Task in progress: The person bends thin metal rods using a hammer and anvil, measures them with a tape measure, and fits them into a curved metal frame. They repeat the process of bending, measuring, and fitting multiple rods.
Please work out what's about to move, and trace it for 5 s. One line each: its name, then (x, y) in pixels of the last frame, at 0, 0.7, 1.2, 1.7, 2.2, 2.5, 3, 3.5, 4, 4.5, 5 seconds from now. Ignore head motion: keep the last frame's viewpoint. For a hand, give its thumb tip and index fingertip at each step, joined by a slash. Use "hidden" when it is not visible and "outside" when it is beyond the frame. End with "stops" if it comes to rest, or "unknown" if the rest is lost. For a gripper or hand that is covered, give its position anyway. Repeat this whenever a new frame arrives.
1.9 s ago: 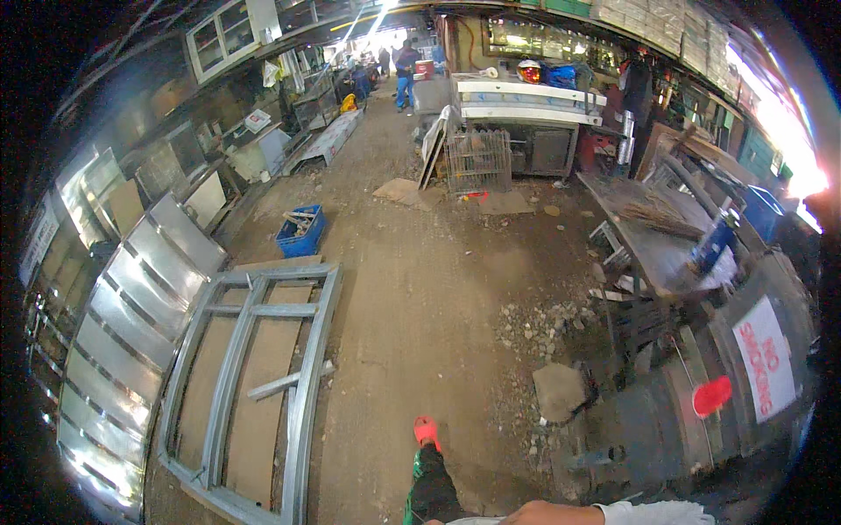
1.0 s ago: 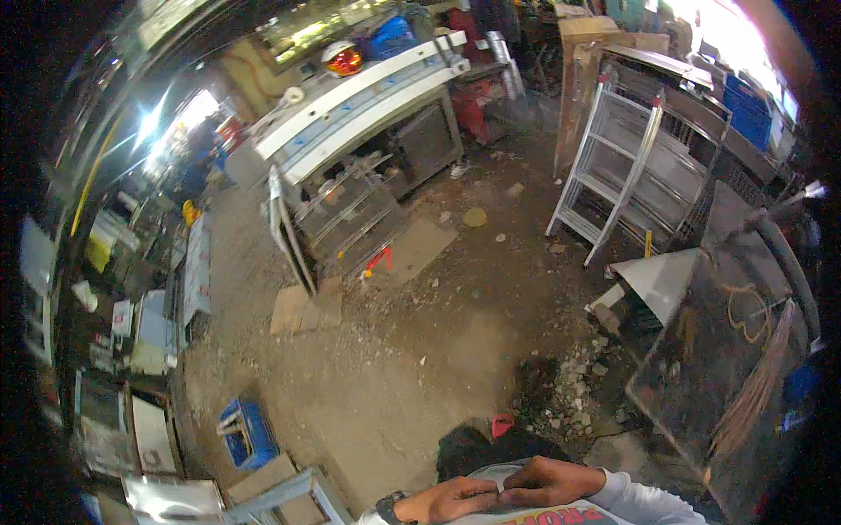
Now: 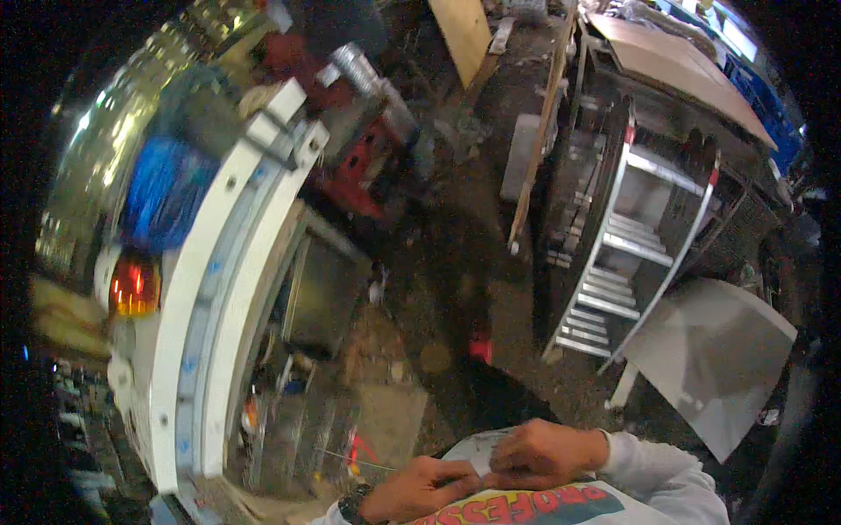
thin metal rod: (374, 466) (433, 75) (500, 35) outside outside outside outside outside outside outside (651, 10)
left hand: (470, 490)/(474, 486) (424, 82)/(429, 86) (490, 33)/(495, 40) outside/(492, 2) outside outside outside outside outside outside (647, 9)/(648, 10)
right hand: (496, 488)/(503, 477) (455, 70)/(455, 64) (515, 24)/(517, 25) outside outside outside outside outside outside (642, 7)/(643, 8) (658, 11)/(658, 13)

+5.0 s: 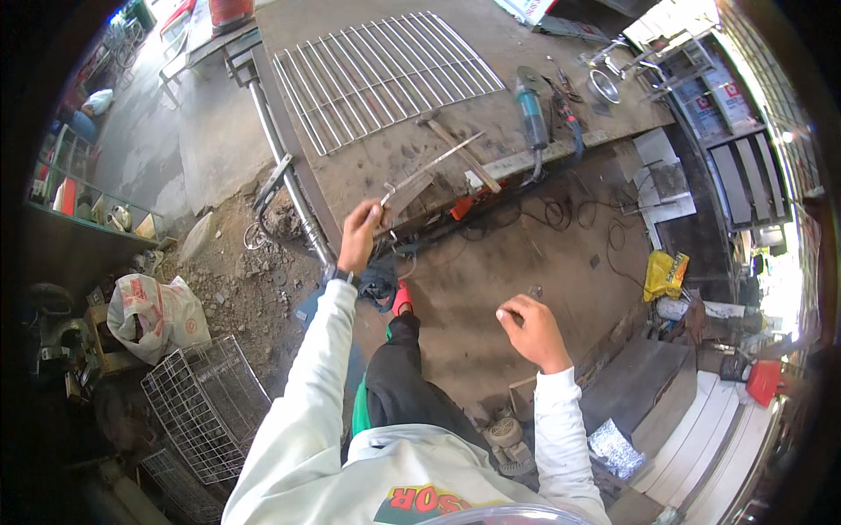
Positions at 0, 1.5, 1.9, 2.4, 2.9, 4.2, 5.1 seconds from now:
thin metal rod: (410, 179) (428, 196) (435, 199) (425, 233) (426, 290) (637, 315) (613, 287)
left hand: (378, 206)/(387, 209) (440, 214)/(443, 218) (443, 209)/(445, 211) (451, 248)/(462, 234) (361, 217)/(382, 213) (548, 392)/(541, 400) (553, 389)/(553, 374)
right hand: (501, 314)/(503, 313) (497, 152)/(503, 143) (434, 185)/(422, 183) (487, 231)/(459, 212) (488, 288)/(483, 281) (570, 386)/(572, 390) (579, 378)/(587, 368)

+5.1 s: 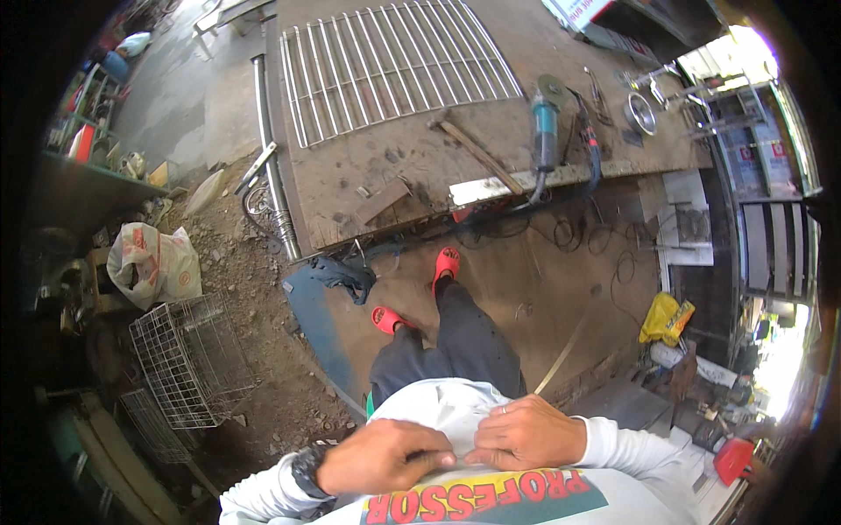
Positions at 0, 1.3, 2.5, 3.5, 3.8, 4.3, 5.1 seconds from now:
thin metal rod: (552, 371) (381, 221) (376, 208) (387, 194) (382, 199) (390, 206) (394, 208)
ball-peen hammer with wooden handle: (474, 150) (474, 150) (398, 191) (351, 150) (384, 166) (363, 150) (367, 150)
left hand: (442, 459)/(448, 444) (404, 236)/(412, 235) (389, 221)/(392, 219) (399, 217)/(403, 218) (394, 219)/(396, 221) (398, 227)/(401, 226) (402, 225)/(400, 228)
right hand: (471, 459)/(492, 447) (482, 153)/(488, 143) (427, 202)/(431, 199) (366, 169)/(374, 166) (400, 191)/(401, 181) (377, 181)/(380, 176) (379, 173)/(389, 175)

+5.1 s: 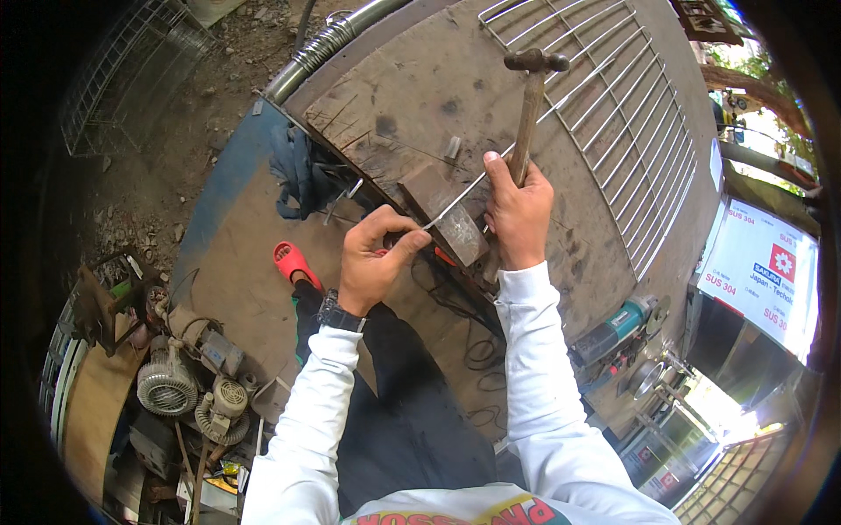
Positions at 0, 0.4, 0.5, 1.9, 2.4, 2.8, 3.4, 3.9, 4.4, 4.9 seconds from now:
thin metal rod: (448, 209) (449, 199) (448, 200) (437, 204) (430, 208) (437, 203) (433, 207) (438, 203) (435, 205) (433, 208)
ball-peen hammer with wooden handle: (527, 125) (539, 181) (515, 231) (494, 249) (489, 251) (529, 252) (494, 250) (513, 242) (495, 242) (628, 310)
left hand: (430, 238)/(421, 235) (427, 223)/(424, 221) (427, 223)/(425, 222) (421, 219)/(421, 230) (413, 227)/(414, 237) (421, 221)/(422, 228) (417, 224)/(417, 231) (419, 224)/(417, 233) (406, 223)/(412, 233) (409, 222)/(406, 224)
right hand: (493, 158)/(492, 172) (518, 235)/(506, 243) (508, 279)/(498, 283) (505, 299)/(500, 297) (497, 295)/(499, 305) (531, 300)/(516, 312) (511, 298)/(508, 305) (520, 300)/(508, 300) (504, 291)/(501, 301) (537, 334)/(523, 326)

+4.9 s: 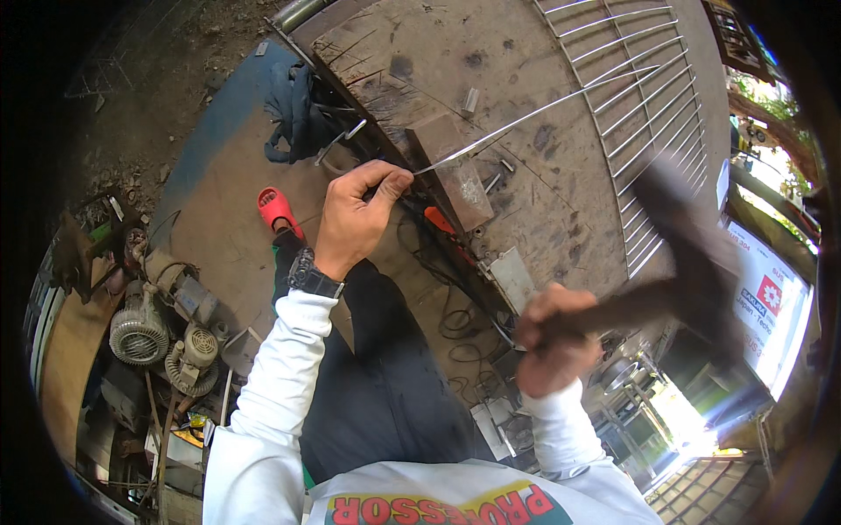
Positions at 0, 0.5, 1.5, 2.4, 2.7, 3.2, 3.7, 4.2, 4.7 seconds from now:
ball-peen hammer with wooden handle: (633, 304) (510, 206) (502, 226) (518, 218) (486, 216) (486, 212) (638, 295) (597, 257) (555, 247)
left hand: (408, 175)/(404, 178) (403, 181)/(396, 186) (410, 174)/(403, 175) (409, 174)/(398, 188) (408, 173)/(392, 188) (404, 175)/(396, 196) (396, 182)/(383, 195) (393, 186)/(382, 198) (389, 187)/(377, 201)
right hand: (535, 314)/(518, 303) (524, 268)/(507, 283) (503, 278)/(495, 283) (512, 289)/(505, 290) (500, 283)/(495, 287) (494, 264)/(493, 272) (575, 315)/(540, 313) (543, 296)/(523, 283) (518, 295)/(511, 298)

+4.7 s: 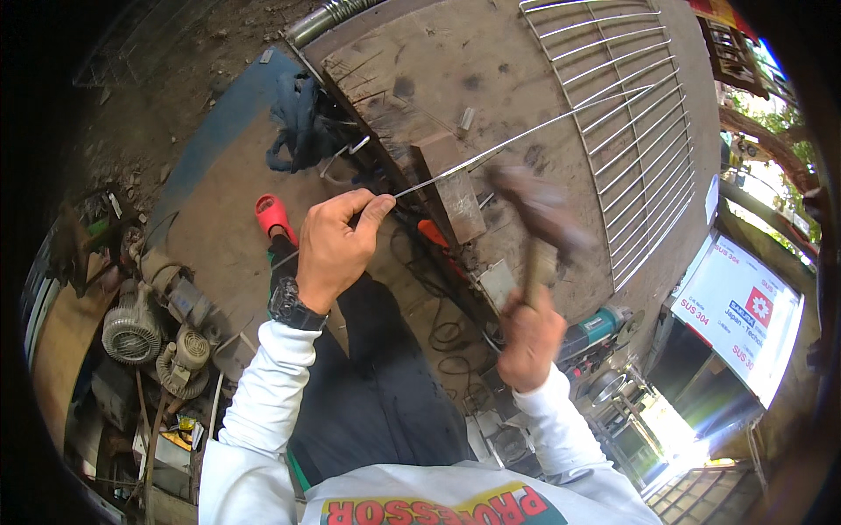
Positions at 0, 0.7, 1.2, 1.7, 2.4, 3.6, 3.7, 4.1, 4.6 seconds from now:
thin metal rod: (422, 184) (420, 186) (417, 182) (415, 185) (407, 182) (401, 186) (403, 186) (398, 193) (409, 191)
ball-peen hammer with wooden handle: (540, 260) (577, 306) (529, 266) (475, 223) (471, 220) (494, 226) (520, 240) (521, 220) (515, 224)
left hand: (387, 200)/(375, 213) (388, 201)/(372, 217) (384, 193)/(367, 208) (384, 200)/(367, 215) (383, 193)/(365, 199) (363, 215)/(359, 208) (362, 218)/(359, 212) (361, 219)/(360, 232) (378, 216)/(376, 235)
right hand: (504, 304)/(498, 307) (513, 321)/(503, 311) (493, 305)/(490, 297) (489, 279)/(489, 285) (485, 266)/(484, 273) (502, 282)/(499, 281) (505, 285)/(500, 285) (519, 274)/(503, 278) (516, 278)/(498, 283)

